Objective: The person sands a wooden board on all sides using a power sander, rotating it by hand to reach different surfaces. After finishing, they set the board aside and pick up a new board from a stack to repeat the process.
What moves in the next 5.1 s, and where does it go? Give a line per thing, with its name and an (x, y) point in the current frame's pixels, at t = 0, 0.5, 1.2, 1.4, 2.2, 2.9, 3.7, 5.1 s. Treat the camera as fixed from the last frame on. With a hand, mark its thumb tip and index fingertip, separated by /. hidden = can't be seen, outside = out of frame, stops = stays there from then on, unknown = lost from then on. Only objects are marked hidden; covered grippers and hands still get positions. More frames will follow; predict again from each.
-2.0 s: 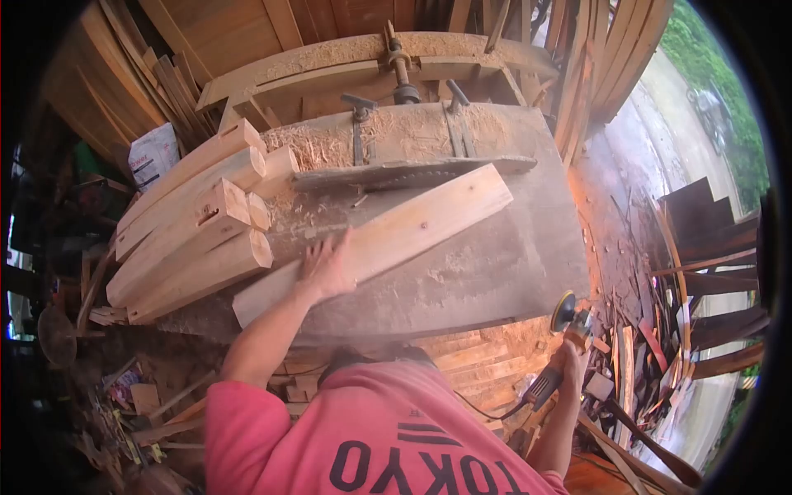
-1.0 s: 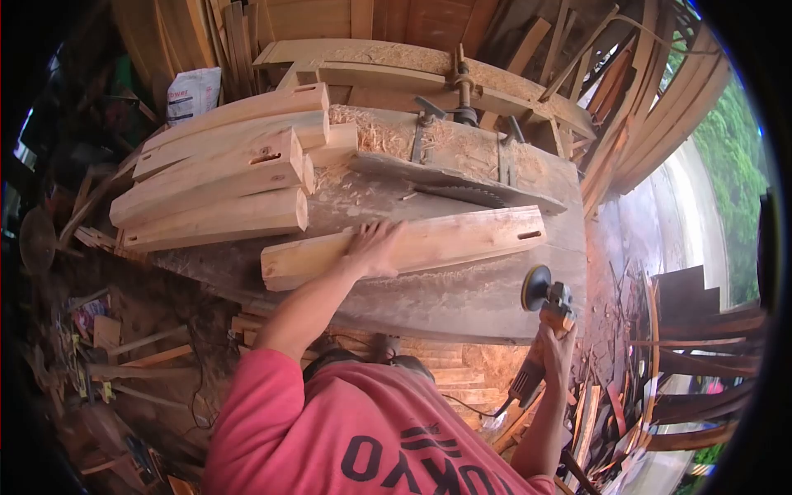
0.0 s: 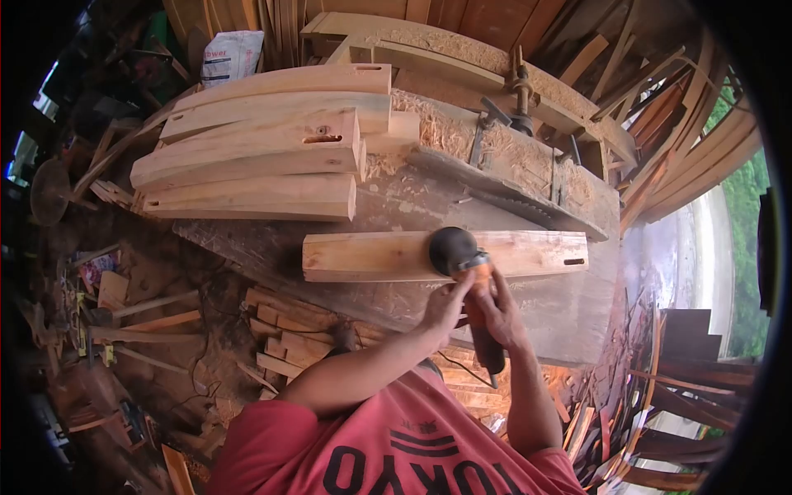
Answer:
orange and black disc sander: (471, 270) (413, 266) (366, 258) (410, 265) (327, 267) (382, 262) (366, 263) (421, 259)
left hand: (472, 271)/(474, 288) (403, 267)/(417, 280) (357, 267)/(371, 273) (405, 275)/(409, 281) (320, 271)/(334, 279) (381, 268)/(387, 275) (361, 268)/(371, 277) (408, 266)/(420, 271)
right hand: (478, 290)/(492, 264) (417, 282)/(433, 261) (368, 278)/(389, 249) (413, 286)/(430, 263) (328, 285)/(351, 258) (390, 282)/(408, 266) (366, 282)/(390, 258) (430, 276)/(446, 253)

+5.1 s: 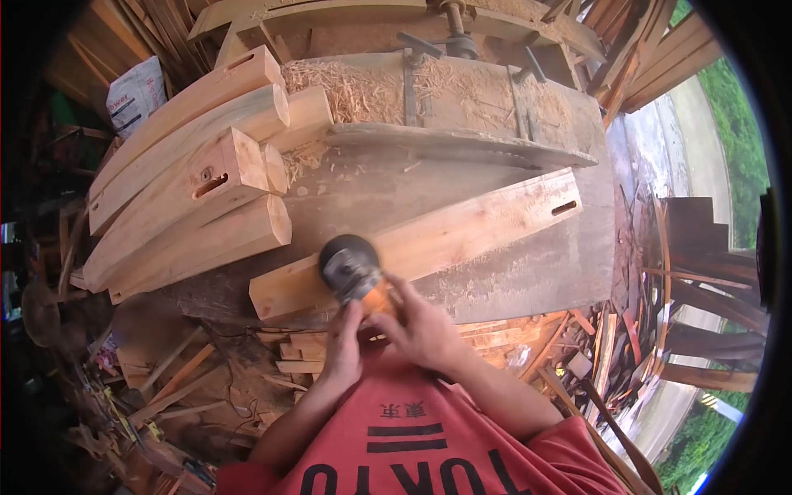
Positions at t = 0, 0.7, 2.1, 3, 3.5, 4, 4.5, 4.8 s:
orange and black disc sander: (366, 287) (368, 279) (289, 312) (500, 256) (519, 238) (571, 213) (488, 233) (580, 194)
left hand: (354, 301)/(374, 291) (356, 296)/(372, 286) (284, 331)/(304, 324) (290, 272)/(278, 265) stops
right hand: (379, 314)/(394, 270) (377, 311)/(396, 267) (291, 343)/(310, 304) (493, 281)/(524, 260) (515, 263)/(538, 247) (560, 224)/(582, 220) (487, 261)/(514, 235) (577, 209)/(597, 203)

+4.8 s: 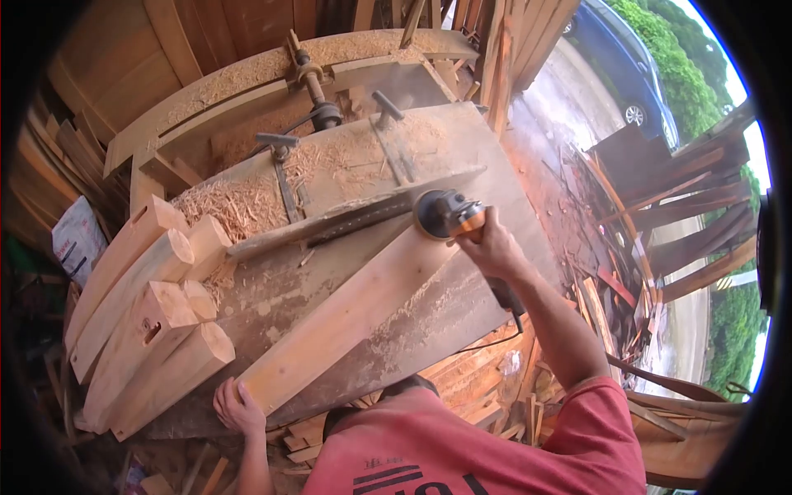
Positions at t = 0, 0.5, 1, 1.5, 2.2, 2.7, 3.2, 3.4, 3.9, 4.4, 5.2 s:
light wooden board with slot: (353, 309) (348, 308) (353, 291) (350, 310) stops
orange and black disc sander: (460, 219) (475, 207) (341, 333) (407, 286) (488, 208) (469, 246) (449, 266) (426, 282) (420, 286) (449, 264) (442, 289)
left hand: (240, 385)/(230, 381) (240, 385)/(231, 382) (277, 382)/(276, 376) (398, 292)/(407, 296) (490, 205)/(484, 217) (473, 249)/(469, 253) (441, 279)/(446, 277) (415, 299)/(422, 297) (419, 300)/(423, 297) (459, 267)/(458, 274) (450, 296)/(446, 296)
right hand: (462, 236)/(484, 217) (473, 224)/(495, 206) (344, 359)/(363, 326) (426, 309)/(426, 267) (503, 221)/(499, 199) (493, 262)/(483, 233) (471, 281)/(464, 251) (450, 301)/(444, 262) (441, 309)/(438, 274) (469, 280)/(467, 255) (460, 308)/(460, 281)

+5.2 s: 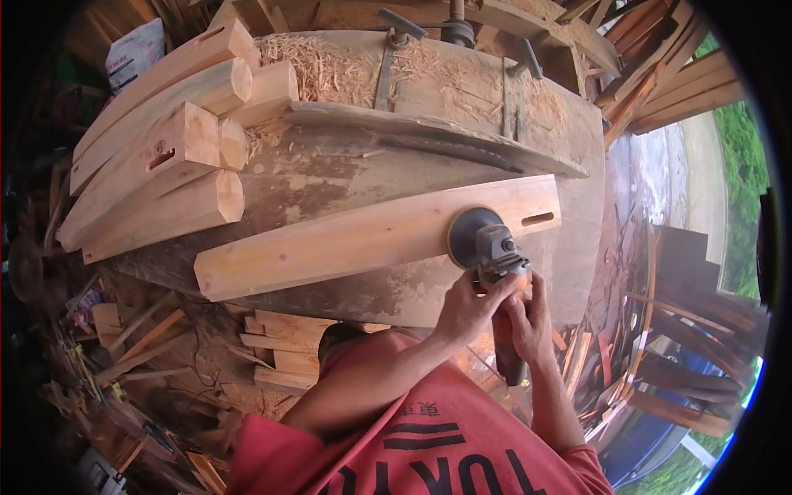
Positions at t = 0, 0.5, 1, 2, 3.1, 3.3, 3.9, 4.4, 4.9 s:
light wooden board with slot: (375, 236) (375, 236) (375, 236) (375, 236) (389, 235) (390, 235) (391, 229) (395, 226) (399, 223)
orange and black disc sander: (502, 265) (326, 269) (317, 268) (252, 275) (523, 204) (495, 213) (551, 209) (526, 228) (584, 239)
left hand: (511, 277)/(501, 274) (319, 286)/(343, 275) (313, 283)/(338, 283) (252, 299)/(270, 298) (225, 246)/(221, 244) stops
right hand: (510, 295)/(521, 267) (331, 314)/(356, 258) (326, 305)/(343, 254) (256, 310)/(273, 263) (512, 227)/(547, 211) (486, 238)/(524, 220) (542, 232)/(568, 227) (516, 257)/(546, 242) (573, 256)/(596, 253)

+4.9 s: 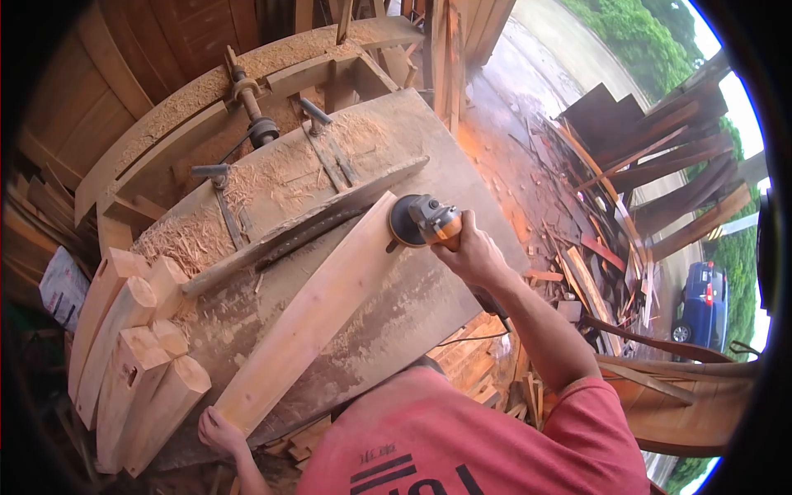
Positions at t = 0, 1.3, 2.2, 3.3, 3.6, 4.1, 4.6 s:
light wooden board with slot: (319, 312) (292, 348) (273, 366) stops
orange and black disc sander: (437, 225) (360, 305) (216, 447) (236, 430) (276, 374) (228, 432) (216, 449)
left hand: (210, 409)/(209, 410) (217, 424)/(200, 418) (241, 447)/(201, 420) (236, 444)/(257, 433) (271, 386)/(297, 382) (227, 443)/(249, 437) (218, 460)/(236, 453)
right hand: (436, 247)/(460, 225) (363, 329)/(380, 299) (229, 465)/(219, 438) (249, 454)/(241, 412) (292, 391)/(292, 354) (241, 451)/(232, 415) (227, 469)/(218, 434)

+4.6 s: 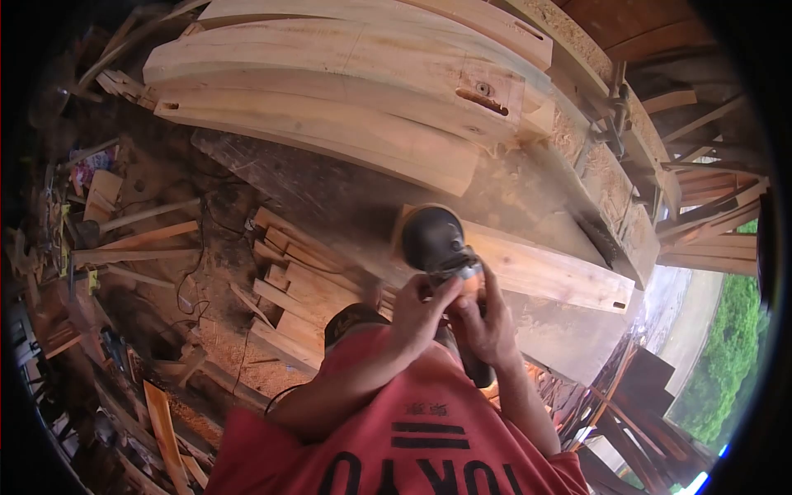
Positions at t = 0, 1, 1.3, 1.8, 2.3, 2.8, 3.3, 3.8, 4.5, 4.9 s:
light wooden board with slot: (530, 269) (530, 269) (538, 272) (535, 271) (535, 268) (527, 269) (540, 259) (554, 262) (571, 292) (577, 288)
orange and black disc sander: (453, 262) (537, 278) (613, 297) (587, 301) (602, 299) (639, 313) (642, 353) (547, 432) (551, 438) (543, 442)
left hand: (454, 278)/(447, 283) (500, 284)/(484, 269) (468, 228)/(454, 212) (466, 227)/(452, 214) (467, 229)/(451, 215) (465, 226)/(448, 214) (467, 233)/(454, 214) (553, 292)/(591, 263) (568, 323)/(608, 302) (556, 330)/(597, 311)
right hand: (458, 297)/(479, 258) (525, 304)/(558, 282) (599, 311)/(619, 308) (577, 321)/(598, 312) (593, 318)/(612, 306) (633, 323)/(642, 324) (635, 356)/(640, 363) (548, 429)/(539, 433) (554, 437)/(542, 438) (543, 444)/(532, 442)

